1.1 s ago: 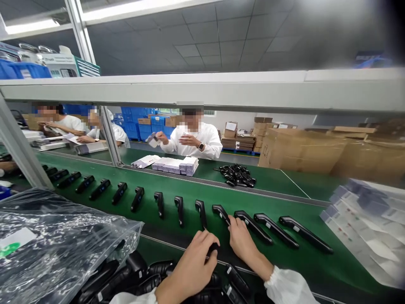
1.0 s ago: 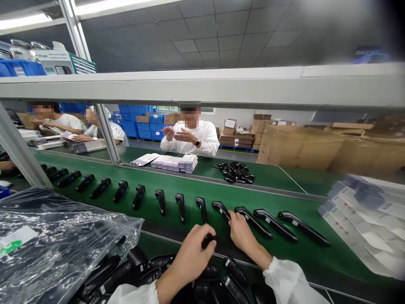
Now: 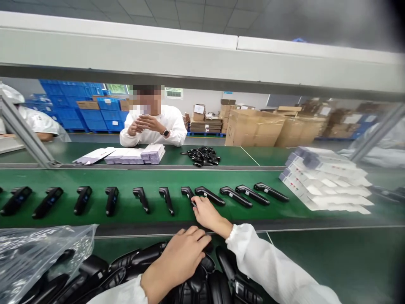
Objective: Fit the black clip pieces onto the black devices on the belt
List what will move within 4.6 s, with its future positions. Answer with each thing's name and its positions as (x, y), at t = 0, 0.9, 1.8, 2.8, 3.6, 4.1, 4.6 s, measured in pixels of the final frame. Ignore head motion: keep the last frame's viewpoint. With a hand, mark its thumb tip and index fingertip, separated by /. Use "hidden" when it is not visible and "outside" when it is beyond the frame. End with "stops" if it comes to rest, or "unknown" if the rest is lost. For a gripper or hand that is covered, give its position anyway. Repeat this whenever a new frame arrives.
black clip piece: hidden hidden hidden (172, 223) (184, 202) (191, 202) hidden
black clip piece: hidden hidden hidden hidden hidden (157, 227) (174, 216)
left hand: (201, 252)/(211, 246) (191, 241)/(193, 230) (172, 221)/(173, 224) (176, 222)/(173, 228) (189, 278)/(188, 269) (152, 236)/(159, 224) (165, 238)/(173, 220)
right hand: (197, 206)/(192, 199) (193, 210)/(187, 206) (193, 206)/(188, 195) (185, 212)/(176, 200) (186, 205)/(185, 197) (173, 203)/(169, 200) (177, 220)/(172, 217)

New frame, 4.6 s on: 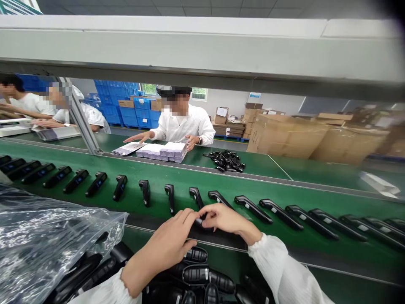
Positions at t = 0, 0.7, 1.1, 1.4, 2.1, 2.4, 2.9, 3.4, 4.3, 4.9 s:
black clip piece: (200, 220) (214, 206) hidden hidden hidden hidden hidden hidden hidden hidden
black clip piece: hidden (193, 226) (192, 232) (195, 213) (213, 209) hidden hidden hidden hidden hidden
black clip piece: hidden hidden hidden hidden hidden (184, 256) (183, 218) (211, 210) hidden hidden
black clip piece: hidden hidden hidden hidden hidden hidden hidden (178, 221) (202, 223) (211, 211)
left hand: (191, 241)/(200, 223) (181, 227)/(191, 226) (178, 235)/(189, 234) (180, 242)/(184, 230) (178, 261)/(187, 252) (182, 249)/(191, 241) (189, 210)/(188, 217) (189, 217)/(187, 214) (191, 213)/(194, 222) unknown
right hand: (202, 224)/(197, 219) (206, 205)/(205, 196) (194, 244)/(193, 238) (197, 224)/(196, 220) (215, 212)/(208, 199) (215, 206)/(211, 197) (185, 220)/(183, 212) (209, 213)/(203, 209) (194, 228)/(191, 221) (212, 217)/(207, 201)

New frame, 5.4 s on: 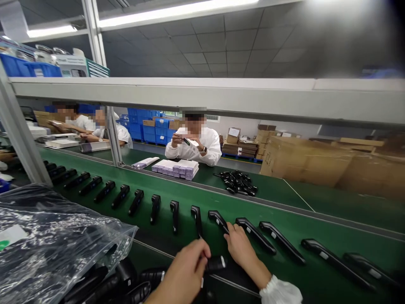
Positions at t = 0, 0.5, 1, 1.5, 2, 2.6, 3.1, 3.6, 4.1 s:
black clip piece: (215, 263) (209, 230) (219, 240) (232, 233) hidden hidden hidden hidden hidden
black clip piece: hidden hidden hidden hidden (219, 249) (234, 241) hidden hidden hidden
black clip piece: hidden hidden hidden hidden hidden hidden (208, 262) (227, 237) (233, 233)
left hand: (206, 260)/(210, 261) (208, 238)/(204, 236) (219, 255)/(219, 253) outside/(228, 301) (213, 256)/(210, 251) (189, 291)/(202, 289) (205, 272)/(213, 262) outside/(208, 286) (199, 270)/(210, 271)
right hand: (230, 234)/(227, 224) (238, 231)/(236, 225) (224, 236)/(220, 227) (236, 240)/(231, 230) (218, 255)/(213, 241) (238, 250)/(231, 235) (227, 246)/(225, 231) (227, 241)/(224, 234) (235, 238)/(230, 227)

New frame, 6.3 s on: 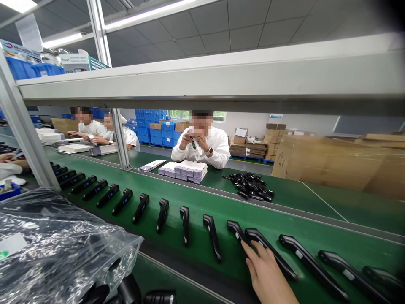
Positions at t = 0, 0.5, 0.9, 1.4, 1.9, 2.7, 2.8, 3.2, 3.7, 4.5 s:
black clip piece: hidden (228, 292) outside (244, 277) (274, 266) hidden hidden hidden hidden hidden
black clip piece: hidden hidden hidden hidden (235, 291) outside outside (278, 258) hidden hidden
right hand: (251, 261)/(241, 244) (252, 250)/(250, 235) unknown

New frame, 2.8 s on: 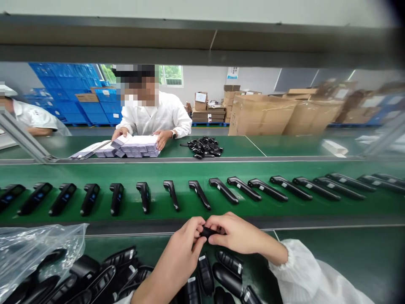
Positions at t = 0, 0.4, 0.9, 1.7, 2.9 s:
black clip piece: (208, 232) (214, 198) hidden hidden hidden
left hand: (202, 235)/(207, 227) (225, 265)/(234, 260) (202, 229)/(205, 234) (205, 232)/(204, 228) (205, 232)/(207, 224)
right hand: (209, 237)/(205, 235) (215, 202)/(211, 190) (217, 203)/(208, 190) (209, 221)/(206, 212) (226, 200)/(226, 192)

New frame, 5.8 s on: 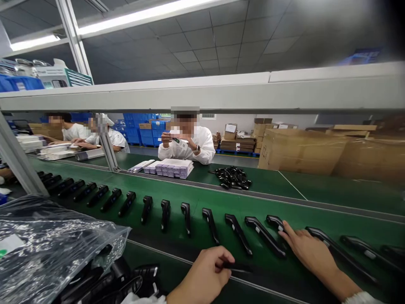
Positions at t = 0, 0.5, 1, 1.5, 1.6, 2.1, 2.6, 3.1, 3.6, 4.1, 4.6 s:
black clip piece: (235, 268) (251, 267) (274, 249) (280, 241) (280, 238) hidden hidden hidden hidden hidden hidden
black clip piece: hidden hidden hidden hidden hidden (260, 288) (290, 256) (294, 249) hidden hidden hidden
black clip piece: hidden hidden hidden hidden hidden hidden hidden hidden (272, 266) (310, 258) (301, 243)
left hand: (225, 279)/(232, 270) outside/(261, 283) unknown
right hand: (286, 236)/(285, 224) (254, 276)/(243, 259) (279, 256)/(270, 234) (285, 247)/(277, 230) (283, 245)/(278, 228) (275, 298)/(260, 265) (294, 262)/(285, 251) (297, 254)/(289, 239) (298, 249)/(294, 234) (304, 256)/(294, 244) (299, 243)/(295, 233)

